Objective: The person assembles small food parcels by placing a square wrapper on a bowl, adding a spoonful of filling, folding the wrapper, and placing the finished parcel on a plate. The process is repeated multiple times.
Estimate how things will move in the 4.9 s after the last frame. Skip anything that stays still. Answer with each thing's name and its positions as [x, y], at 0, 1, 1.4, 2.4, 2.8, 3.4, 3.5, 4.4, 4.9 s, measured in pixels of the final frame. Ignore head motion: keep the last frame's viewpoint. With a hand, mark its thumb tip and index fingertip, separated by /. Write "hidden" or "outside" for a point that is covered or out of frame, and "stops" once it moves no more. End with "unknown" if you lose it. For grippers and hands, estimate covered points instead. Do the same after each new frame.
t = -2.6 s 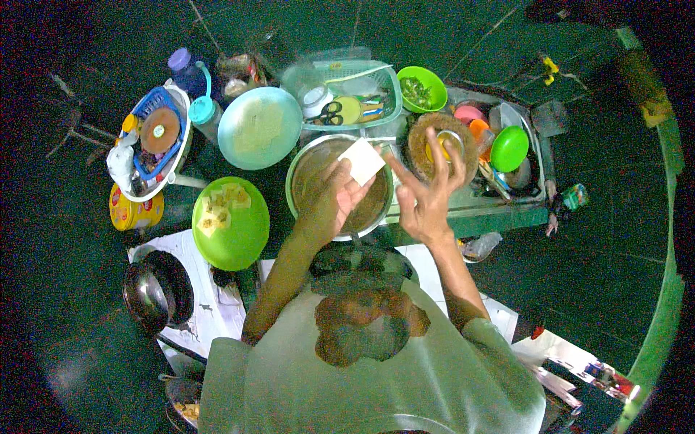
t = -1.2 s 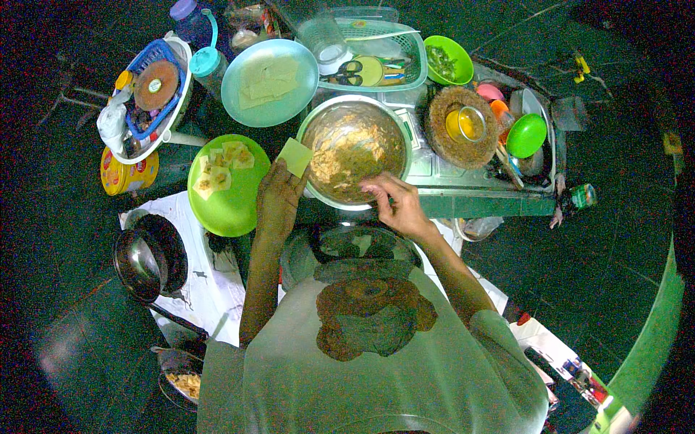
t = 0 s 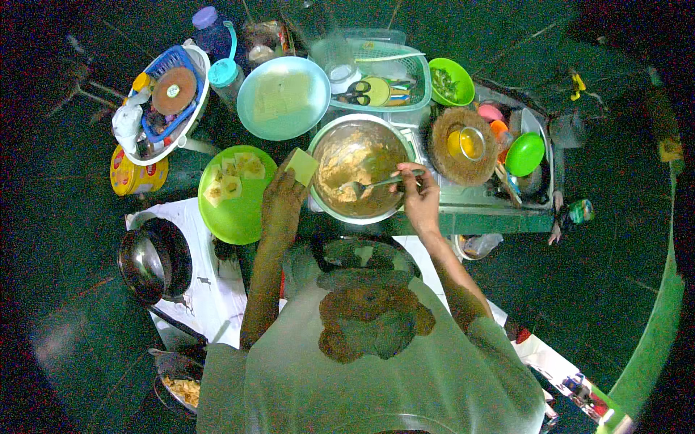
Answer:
square wonton wrapper: [301, 166] [369, 149] [369, 146] [361, 141] [338, 133] [386, 152] [387, 155] [385, 157] [382, 165]
metal spoon: [381, 182] [434, 156] [441, 154] [438, 156] [377, 190] [375, 207] stops
left hand: [286, 177]/[294, 159] [353, 157]/[359, 133] [351, 155]/[354, 127] [344, 153]/[347, 126] [321, 144]/[327, 128] [365, 150]/[371, 144] [369, 151]/[375, 144] [369, 177]/[374, 139] [361, 169]/[361, 160]
right hand: [403, 169]/[398, 166] [452, 178]/[448, 174] [465, 177]/[461, 172] [460, 173]/[460, 164] [383, 205]/[374, 192] [396, 172]/[402, 143] [396, 173]/[402, 147] [395, 169]/[397, 154] [393, 174]/[394, 159]

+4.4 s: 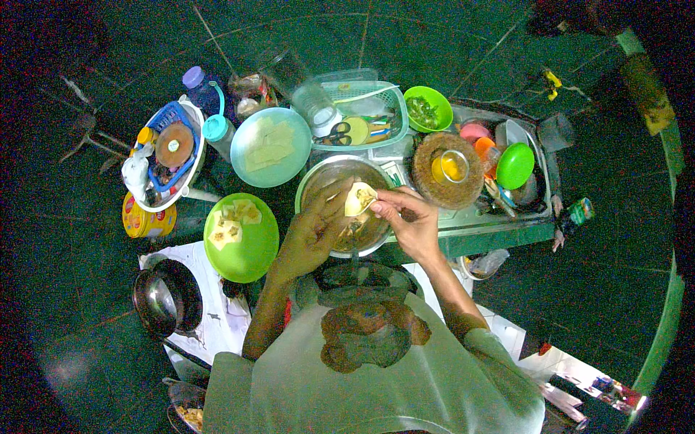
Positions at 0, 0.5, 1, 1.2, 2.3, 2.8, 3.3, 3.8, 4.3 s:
square wonton wrapper: [361, 199] [360, 206] [357, 210] [353, 211] [256, 240] [259, 230] [254, 230] [251, 229] [248, 220]
left hand: [347, 218]/[348, 183] [341, 211]/[341, 203] [341, 212]/[342, 206] [340, 214]/[341, 207] [254, 247]/[250, 240] [252, 244]/[243, 240] [241, 241]/[234, 239] [242, 239]/[235, 234] [245, 237]/[240, 232]
right hand: [374, 207]/[375, 194] [371, 213]/[371, 199] [372, 217]/[365, 206] [370, 217]/[361, 208] [271, 239]/[266, 233] [274, 231]/[266, 226] [267, 231]/[261, 226] [264, 234]/[251, 220] [262, 204]/[255, 198]

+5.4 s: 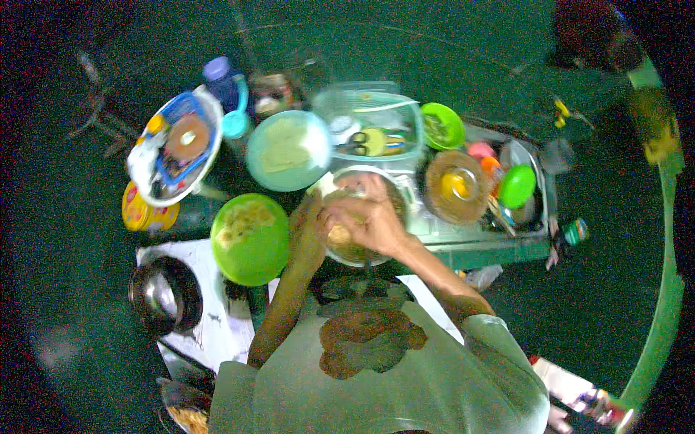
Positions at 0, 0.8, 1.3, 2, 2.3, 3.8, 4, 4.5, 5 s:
square wonton wrapper: [323, 187] [405, 201] [437, 203] [430, 201] [430, 199] [424, 189] [420, 189] [415, 198] [384, 197]
left hand: [316, 200]/[319, 189] [397, 225]/[402, 210] [432, 215]/[437, 195] [426, 218]/[430, 199] [424, 213]/[426, 196] [405, 195]/[413, 188] [401, 195]/[404, 188] [402, 201]/[405, 193] [364, 204]/[369, 194]
right hand: [338, 213]/[334, 203] [470, 182]/[477, 175] [451, 223]/[452, 194] [460, 186]/[461, 194] [488, 189]/[487, 168] [471, 222]/[451, 193] [456, 237]/[435, 210] [436, 242]/[435, 211] [421, 239]/[414, 217]

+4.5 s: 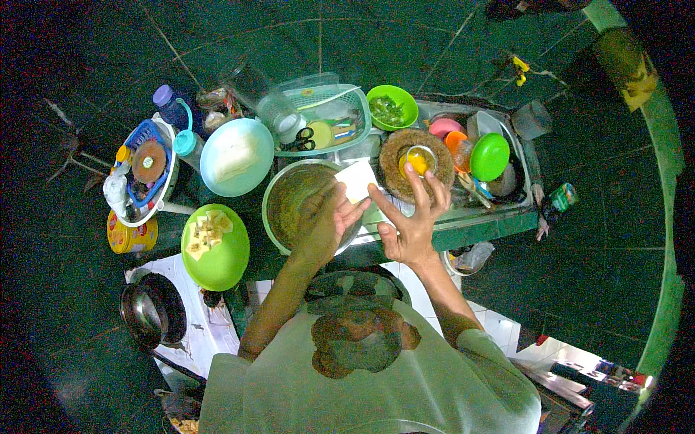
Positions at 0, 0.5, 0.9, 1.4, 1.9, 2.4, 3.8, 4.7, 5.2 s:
square wonton wrapper: [356, 181] [326, 186] [260, 194] [256, 205] [256, 205] [258, 205] [259, 212] [311, 192] [308, 188]
metal spoon: hidden [322, 259] [322, 259] [327, 236] [325, 236] [330, 231] [338, 223] [325, 195] [324, 188]
left hand: [340, 187]/[346, 178] [304, 196]/[312, 185] [239, 204]/[254, 192] [244, 215]/[251, 207] [241, 213]/[251, 204] [243, 216]/[253, 207] [247, 221]/[254, 213] [294, 210]/[300, 187] [292, 204]/[298, 181]
right hand: [377, 223]/[373, 191] [369, 223]/[357, 201] [332, 268]/[319, 259] [347, 232]/[341, 229] [346, 233]/[338, 231] [341, 229]/[337, 225] [352, 203]/[349, 201] [378, 200]/[376, 195] [381, 198]/[373, 195]

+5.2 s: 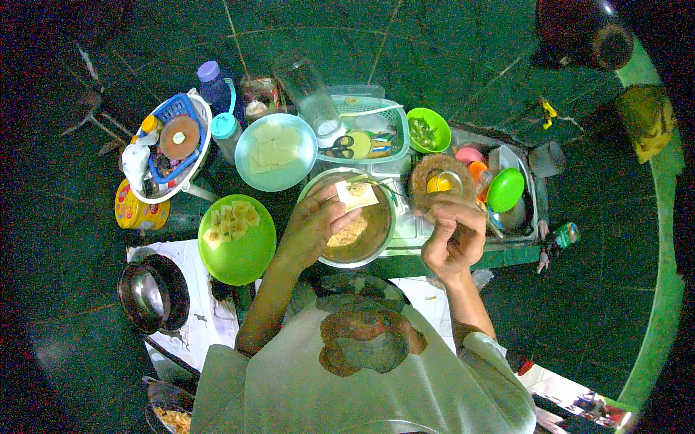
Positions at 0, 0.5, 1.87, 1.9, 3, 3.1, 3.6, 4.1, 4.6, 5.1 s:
square wonton wrapper: [356, 193] [330, 187] [368, 203] [368, 203] [363, 203] [362, 204] [359, 204] [353, 199] [342, 195] [347, 199]
left hand: [339, 205]/[346, 185] [319, 203]/[326, 183] [360, 223]/[361, 188] [359, 222]/[361, 187] [347, 212]/[350, 189] [346, 211]/[345, 192] [347, 212]/[347, 198] [346, 206]/[334, 183] [343, 213]/[328, 182] [344, 214]/[335, 196]
right hand: [439, 211]/[436, 207] [430, 212]/[426, 207] [380, 222]/[384, 194] [380, 221]/[384, 194] [372, 215]/[372, 202] [371, 216]/[371, 203] [366, 216]/[366, 205] [361, 209]/[364, 196] stops

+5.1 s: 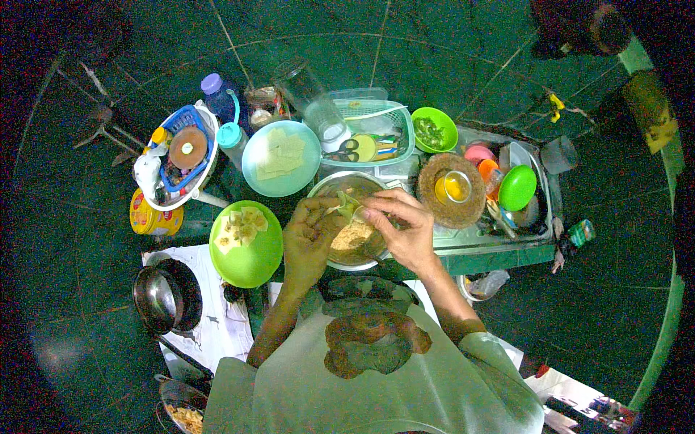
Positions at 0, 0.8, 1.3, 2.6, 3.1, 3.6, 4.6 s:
square wonton wrapper: [346, 205] [337, 215] [301, 234] [272, 239] [271, 239] [264, 239] hidden
left hand: [344, 220]/[335, 202] [331, 229]/[327, 220] [300, 243]/[296, 232] [268, 248]/[265, 236] [265, 246]/[256, 238] [260, 245]/[251, 239] [245, 246]/[238, 241]
right hand: [365, 214]/[364, 203] [356, 226]/[349, 214] [316, 239]/[309, 230] [280, 240]/[278, 235] [279, 239]/[279, 235] [273, 238]/[271, 231] [285, 171]/[281, 161]

